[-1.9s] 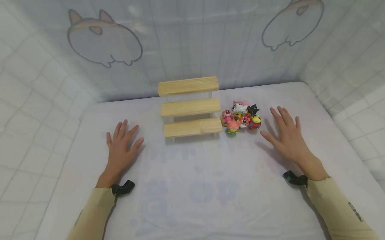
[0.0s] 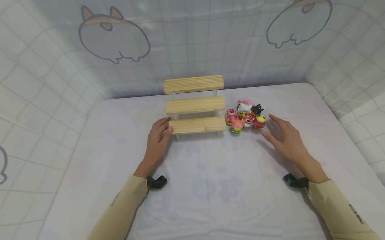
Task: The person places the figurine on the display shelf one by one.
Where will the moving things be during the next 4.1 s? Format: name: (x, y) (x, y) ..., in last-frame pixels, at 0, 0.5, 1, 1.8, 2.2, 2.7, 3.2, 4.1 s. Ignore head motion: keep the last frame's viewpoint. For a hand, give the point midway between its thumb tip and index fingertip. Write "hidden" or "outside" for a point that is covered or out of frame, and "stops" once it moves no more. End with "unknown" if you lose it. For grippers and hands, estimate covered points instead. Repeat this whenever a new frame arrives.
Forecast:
green alien figurine in red outfit: (260, 123) (260, 123) (260, 122) (262, 123) (266, 124) (272, 113) (255, 94) (212, 78)
right hand: (262, 124) (261, 123) (257, 124) (258, 125) (262, 125) (267, 113) (250, 95) (206, 79)

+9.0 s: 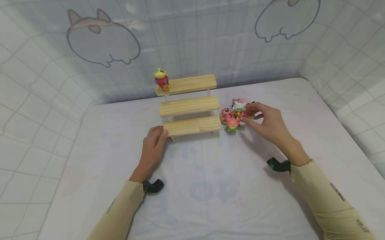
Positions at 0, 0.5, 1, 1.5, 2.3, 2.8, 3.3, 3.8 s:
pink bear figurine with red hat: (245, 116) (244, 116) (244, 117) (246, 119) (254, 112) (257, 105) (240, 95) (222, 80)
right hand: (241, 114) (239, 118) (238, 120) (240, 121) (248, 115) (250, 107) (234, 99) (216, 83)

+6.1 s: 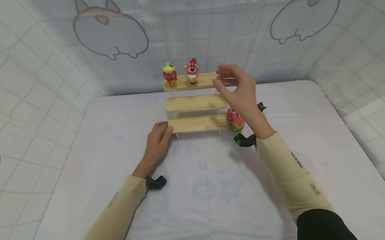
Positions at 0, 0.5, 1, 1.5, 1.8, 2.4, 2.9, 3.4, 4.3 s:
Pikachu figurine with pink hood and green outfit: (238, 123) (238, 123) (238, 123) (238, 123) (238, 123) (239, 123) (240, 123) (242, 121) (243, 98)
right hand: (211, 74) (223, 85) (228, 92) (239, 102) (238, 109) (235, 122) (236, 123) (238, 120) (239, 95)

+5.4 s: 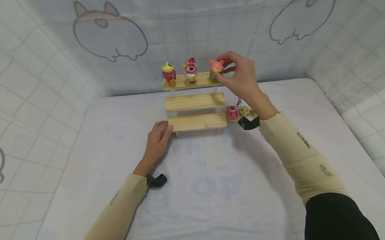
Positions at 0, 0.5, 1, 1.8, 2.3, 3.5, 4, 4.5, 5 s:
Pikachu figurine with black hood: (258, 106) (258, 106) (258, 106) (258, 106) (258, 106) (265, 104) (270, 96) (265, 96) (249, 106)
right hand: (211, 66) (209, 66) (220, 69) (241, 88) (253, 93) (258, 102) (265, 94) (258, 93) (241, 104)

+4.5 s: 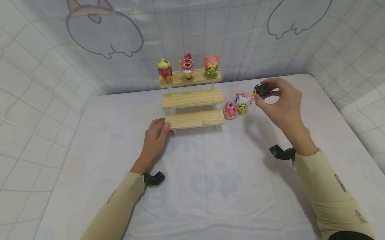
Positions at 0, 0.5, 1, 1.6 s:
Pikachu figurine with black hood: (261, 91) (244, 102) (232, 107) (197, 104)
right hand: (256, 89) (238, 101) (225, 107) (190, 105)

